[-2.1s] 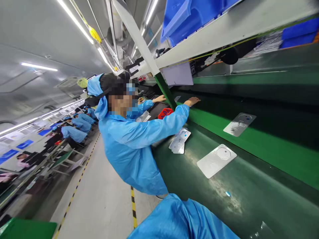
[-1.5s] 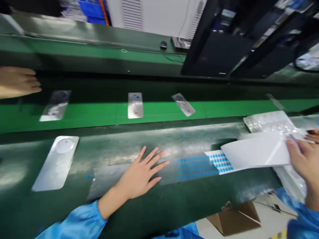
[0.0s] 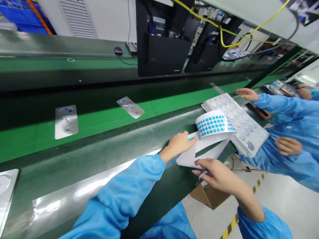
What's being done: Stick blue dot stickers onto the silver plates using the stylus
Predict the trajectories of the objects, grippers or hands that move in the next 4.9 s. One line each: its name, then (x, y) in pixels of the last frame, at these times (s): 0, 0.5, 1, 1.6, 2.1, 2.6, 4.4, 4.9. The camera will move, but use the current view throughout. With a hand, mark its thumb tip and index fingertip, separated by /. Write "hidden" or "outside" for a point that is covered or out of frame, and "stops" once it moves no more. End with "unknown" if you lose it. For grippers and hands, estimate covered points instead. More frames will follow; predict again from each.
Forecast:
roll of blue dot stickers: (214, 124) (214, 124) (214, 124) (218, 120) (212, 96) (189, 103) (181, 120) (185, 110)
white backing paper strip: (194, 157) (196, 155) (207, 156) (200, 145) (202, 138) (195, 143) hidden hidden
purple tweezer-like stylus: (203, 175) hidden hidden (236, 141) (246, 129) (224, 155) hidden hidden
left hand: (195, 140)/(189, 139) (194, 139)/(190, 136) (192, 138)/(189, 138) (209, 130)/(219, 109) (197, 110)/(210, 79) (177, 114)/(181, 87) (198, 148)/(200, 146) (177, 131)/(177, 104)
right hand: (194, 171)/(197, 175) (208, 166)/(209, 168) (240, 162)/(241, 168) (226, 139)/(234, 140) (240, 124)/(235, 127) (217, 153)/(216, 156) unknown

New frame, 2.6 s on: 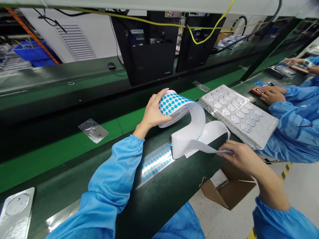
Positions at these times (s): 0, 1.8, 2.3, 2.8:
roll of blue dot stickers: (175, 106) (171, 124) (175, 113) (181, 110)
white backing paper strip: (194, 143) hidden hidden (228, 153)
left hand: (169, 118)/(168, 90) (194, 149)/(197, 147) (173, 133)/(169, 107) (179, 117)/(174, 101)

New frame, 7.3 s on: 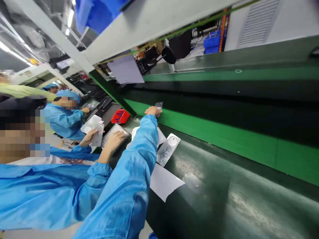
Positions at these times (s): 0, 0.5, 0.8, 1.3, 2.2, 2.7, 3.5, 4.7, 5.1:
purple tweezer-like stylus: hidden hidden outside outside outside outside (310, 229) outside outside
silver plate: (159, 108) (175, 80) (257, 155) outside (265, 236) (255, 231) (261, 229) (243, 150) (217, 123)
left hand: (163, 104)/(159, 102) (181, 82)/(176, 84) (232, 162)/(223, 119) outside/(286, 204) outside/(289, 216) outside/(295, 226) (282, 234)/(274, 199) (230, 121)/(220, 118) (214, 104)/(205, 95)

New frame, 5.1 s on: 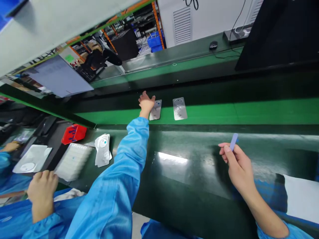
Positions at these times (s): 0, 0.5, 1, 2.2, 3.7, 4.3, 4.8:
purple tweezer-like stylus: (233, 143) (236, 148) (276, 156) (232, 151) (218, 161) (217, 163) (216, 165)
silver plate: (156, 110) (112, 120) stops
silver plate: (179, 108) (176, 116) (169, 128) (196, 171) (196, 172) (198, 177) (200, 177)
right hand: (224, 146)/(217, 147) (231, 146)/(226, 151) (257, 158)/(248, 158) (222, 152)/(220, 158) (201, 168)/(210, 170) unknown

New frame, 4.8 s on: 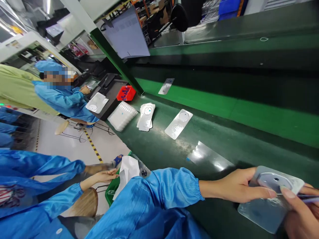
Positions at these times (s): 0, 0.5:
purple tweezer-like stylus: (309, 199) (317, 191)
silver plate: (271, 199) (268, 192)
left hand: (296, 211)/(281, 188) (287, 191)/(280, 179)
right hand: (282, 188)/(284, 188) (281, 180)/(277, 182)

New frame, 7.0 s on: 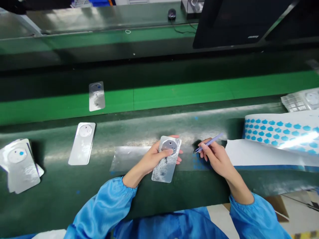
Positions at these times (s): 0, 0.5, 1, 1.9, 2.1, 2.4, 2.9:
purple tweezer-like stylus: (208, 143) (210, 139) (195, 133) (210, 137) (193, 135) (183, 136) (187, 138)
left hand: (176, 151)/(178, 137) (180, 155)/(179, 137) (182, 157)/(182, 145) (179, 150)/(181, 141) (175, 148)/(175, 134) (174, 150)/(172, 134) (177, 151)/(176, 135)
right hand: (202, 144)/(198, 148) (203, 140)/(199, 145) (185, 137)/(185, 141) (197, 137)/(195, 143) (182, 141)/(181, 137) (171, 146)/(173, 141) (175, 146)/(177, 147)

